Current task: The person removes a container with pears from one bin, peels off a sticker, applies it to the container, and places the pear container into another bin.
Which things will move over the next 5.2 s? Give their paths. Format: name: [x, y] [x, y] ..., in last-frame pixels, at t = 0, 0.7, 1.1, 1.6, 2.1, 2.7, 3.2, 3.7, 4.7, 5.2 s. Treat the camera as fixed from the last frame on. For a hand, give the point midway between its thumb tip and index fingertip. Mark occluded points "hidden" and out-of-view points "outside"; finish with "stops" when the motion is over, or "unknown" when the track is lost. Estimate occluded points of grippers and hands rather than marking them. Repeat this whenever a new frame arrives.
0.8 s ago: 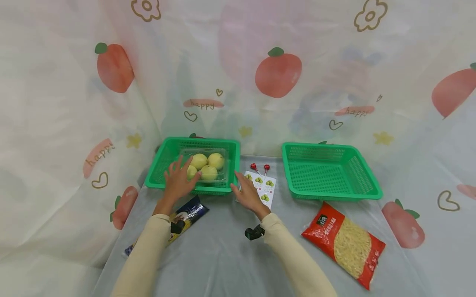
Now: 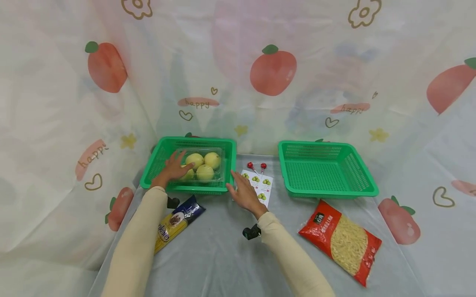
clear plastic container of pears: [201, 166] [199, 165] [198, 164] [195, 157] [205, 164] [222, 213] [234, 235] [238, 236] stops
left hand: [190, 156] [178, 158] [180, 162] [173, 150] [175, 158] [189, 207] [206, 228] [210, 228] [208, 224] [209, 224]
right hand: [230, 178] [229, 178] [229, 178] [239, 176] [261, 178] [267, 184] [268, 189] [267, 192] [264, 197] [263, 198]

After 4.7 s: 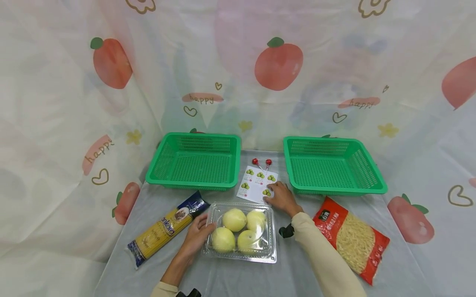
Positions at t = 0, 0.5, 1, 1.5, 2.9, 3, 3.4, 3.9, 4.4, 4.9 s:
pear label sticker: [266, 195] [266, 195] [266, 195] [266, 194] [266, 192] [266, 192] [265, 194] [265, 191] [263, 190] [242, 212]
right hand: [268, 194] [267, 195] [267, 195] [267, 195] [266, 190] [266, 192] [266, 195] [267, 190] [268, 185] [245, 208]

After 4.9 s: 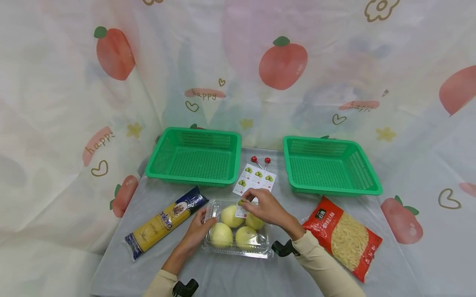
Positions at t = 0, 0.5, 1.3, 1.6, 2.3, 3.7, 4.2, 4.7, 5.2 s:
clear plastic container of pears: [238, 228] [237, 228] [237, 228] [237, 228] [236, 228] [238, 228] [243, 223] [262, 210] [291, 193]
pear label sticker: [242, 209] [236, 220] [238, 219] [237, 220] [238, 220] [237, 222] [242, 216] [262, 204] [293, 188]
left hand: [213, 215] [214, 214] [213, 214] [214, 213] [212, 214] [209, 213] [213, 207] [225, 201] [255, 195]
right hand: [243, 204] [237, 217] [237, 219] [237, 222] [237, 222] [266, 215] [273, 212] [295, 204] [327, 192]

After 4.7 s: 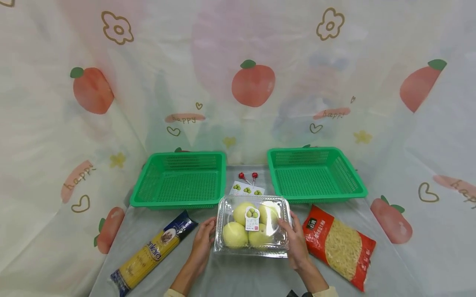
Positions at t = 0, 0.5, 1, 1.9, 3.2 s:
clear plastic container of pears: [253, 225] [279, 204] [304, 186] [314, 173] [308, 172]
pear label sticker: [252, 219] [281, 199] [304, 178] [312, 164] [305, 166]
left hand: [214, 221] [244, 211] [273, 205] [281, 200] [282, 199]
right hand: [284, 215] [314, 199] [340, 184] [345, 168] [331, 164]

